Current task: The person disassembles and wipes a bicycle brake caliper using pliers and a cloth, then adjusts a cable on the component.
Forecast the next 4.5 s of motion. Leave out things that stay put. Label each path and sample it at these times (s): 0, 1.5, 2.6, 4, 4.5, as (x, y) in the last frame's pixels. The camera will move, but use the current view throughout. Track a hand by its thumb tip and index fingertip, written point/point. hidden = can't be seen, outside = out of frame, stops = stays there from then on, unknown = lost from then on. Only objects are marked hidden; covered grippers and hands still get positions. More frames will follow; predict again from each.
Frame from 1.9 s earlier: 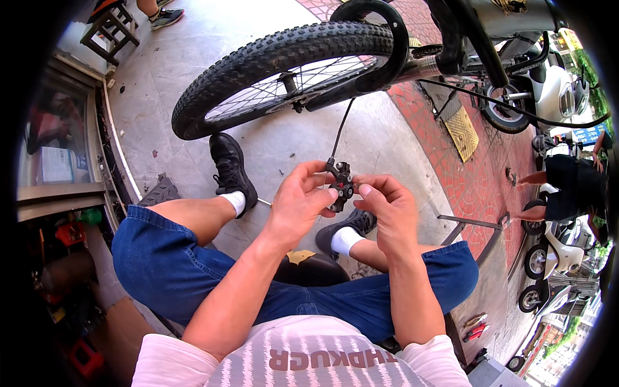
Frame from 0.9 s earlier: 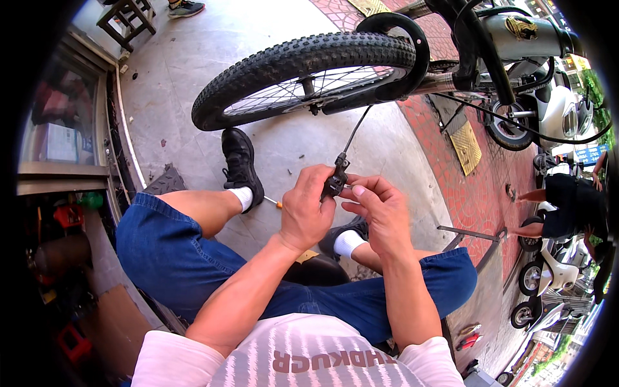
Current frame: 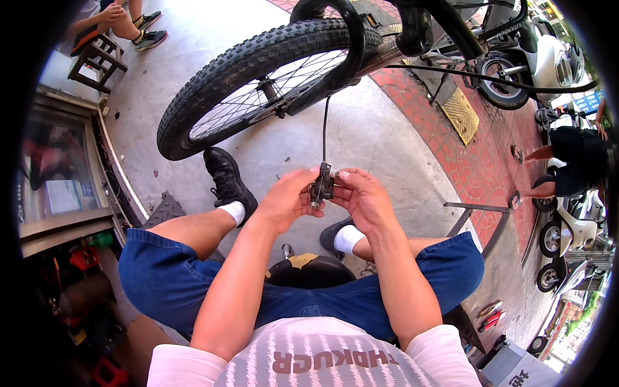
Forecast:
black bicycle brake caliper: (322, 185) (326, 172) (330, 169) (338, 167) (338, 167)
left hand: (314, 168)/(327, 177) (314, 154)/(326, 167) stops

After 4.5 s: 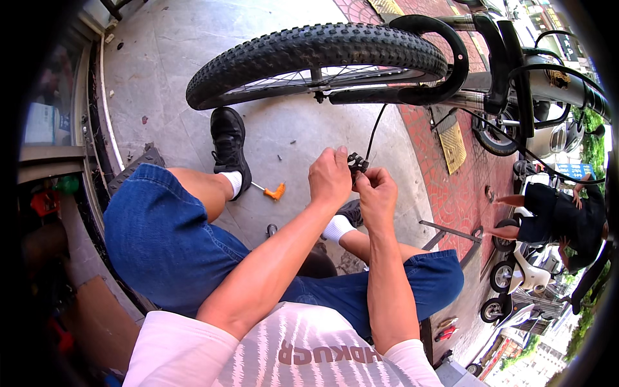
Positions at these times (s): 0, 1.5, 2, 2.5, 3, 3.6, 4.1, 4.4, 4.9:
black bicycle brake caliper: (357, 165) (355, 180) (356, 180) (354, 181) (349, 180) (385, 158) (423, 153) (441, 153) (442, 154)
left hand: (343, 147)/(338, 164) (353, 161)/(359, 179) (352, 161)/(359, 179) (351, 161)/(359, 179) (339, 155)/(356, 174) (374, 138)/(398, 155) (411, 129)/(436, 156) (431, 129)/(450, 157) (434, 126)/(448, 155)
right hand: (359, 173)/(361, 176) (364, 185)/(365, 185) (363, 184)/(367, 184) (361, 184)/(367, 185) (369, 182)/(367, 179) (409, 173)/(400, 159) (445, 157)/(427, 149) (454, 151)/(438, 143) (455, 150)/(437, 145)

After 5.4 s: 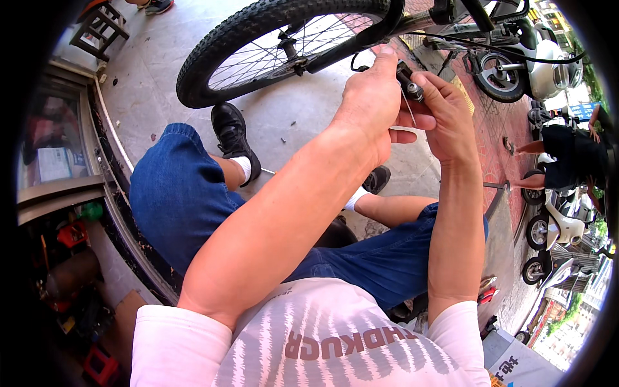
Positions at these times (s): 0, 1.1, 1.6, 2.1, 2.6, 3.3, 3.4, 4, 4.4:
black bicycle brake caliper: (407, 82) (314, 129) (317, 130) (318, 125) (321, 131) (347, 135) (349, 129) (347, 137) (341, 137)
left hand: (387, 54)/(413, 81) (306, 117)/(322, 130) (306, 115)/(321, 136) (315, 122)/(319, 139) (312, 123)/(325, 138) (341, 129)/(350, 117) (346, 140)/(349, 117) (346, 152)/(342, 117) (346, 149)/(340, 125)
right hand: (419, 74)/(402, 77) (322, 160)/(333, 129) (313, 166)/(322, 128) (306, 172)/(314, 131) (332, 153)/(340, 121) (369, 142)/(372, 126) (368, 139)/(369, 130) (358, 136)/(358, 138) (350, 137)/(354, 138)

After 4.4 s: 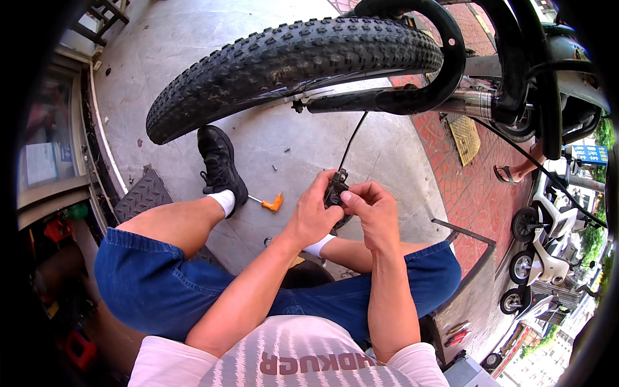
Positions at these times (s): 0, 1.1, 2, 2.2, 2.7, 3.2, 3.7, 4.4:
black bicycle brake caliper: (336, 190) (337, 190) (336, 190) (338, 191) (329, 189) (325, 181) (333, 186) (337, 199)
left hand: (339, 205)/(337, 174) (347, 203)/(337, 177) (349, 204)/(337, 177) (347, 203)/(338, 179) (334, 201)/(332, 179) (336, 200)/(336, 181) (343, 201)/(344, 183) (334, 186)/(358, 190)
right hand: (345, 193)/(349, 192) (344, 190)/(346, 195) (343, 193)/(347, 197) (344, 192)/(348, 198) (336, 193)/(343, 197) (333, 191)/(343, 195) (367, 193)/(365, 194) (456, 332)/(457, 334)

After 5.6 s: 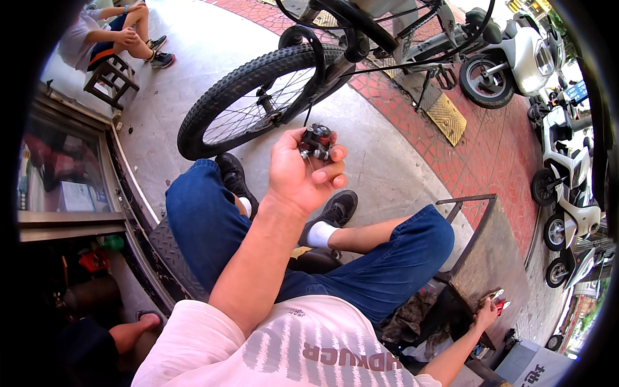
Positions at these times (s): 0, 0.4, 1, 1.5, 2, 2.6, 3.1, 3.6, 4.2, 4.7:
black bicycle brake caliper: (316, 143) (317, 147) (329, 173) (324, 173) (314, 177) (313, 178) (316, 177) (318, 176) stops
brown-handled cutting pliers: (493, 297) (493, 296) (496, 297) (511, 253) (334, 106) (286, 89) (267, 100) (263, 101) (254, 92) (262, 102)
left hand: (307, 132)/(329, 136) (307, 135)/(330, 142) (321, 163)/(340, 165) (337, 181)/(329, 165) (328, 191)/(320, 169) (326, 194)/(321, 174) (330, 189)/(322, 172) (328, 186)/(323, 172) (328, 188)/(325, 172) (331, 191)/(325, 174)
right hand: (490, 297)/(489, 301) (490, 292)/(486, 300) (502, 297)/(498, 298) (531, 257)/(529, 248) (394, 160)/(402, 128) (351, 159)/(356, 133) (336, 165)/(342, 139) (331, 167)/(335, 144) (344, 134)/(331, 144) (343, 120)/(331, 137)

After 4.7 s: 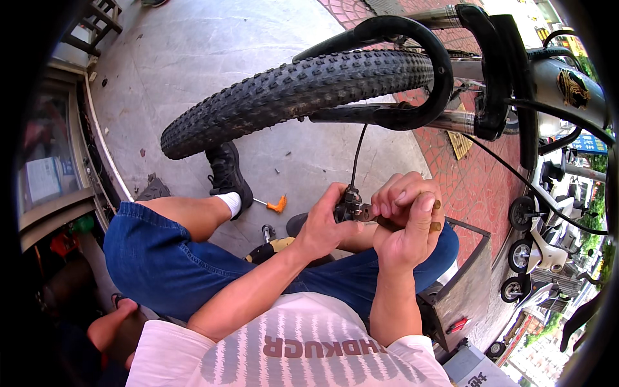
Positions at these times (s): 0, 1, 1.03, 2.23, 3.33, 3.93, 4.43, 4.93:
left hand: (360, 225)/(352, 198) (370, 215)/(350, 195) (370, 215)/(350, 195) (367, 214)/(348, 193) (365, 217)/(350, 194) (362, 222)/(351, 197) (362, 226)/(353, 201) (357, 229)/(355, 200)
right hand: (432, 199)/(403, 203) (412, 227)/(398, 197) (411, 226)/(397, 196) (404, 228)/(401, 174) (424, 211)/(404, 191) (445, 223)/(433, 179) (454, 210)/(441, 192) (453, 208)/(439, 196)

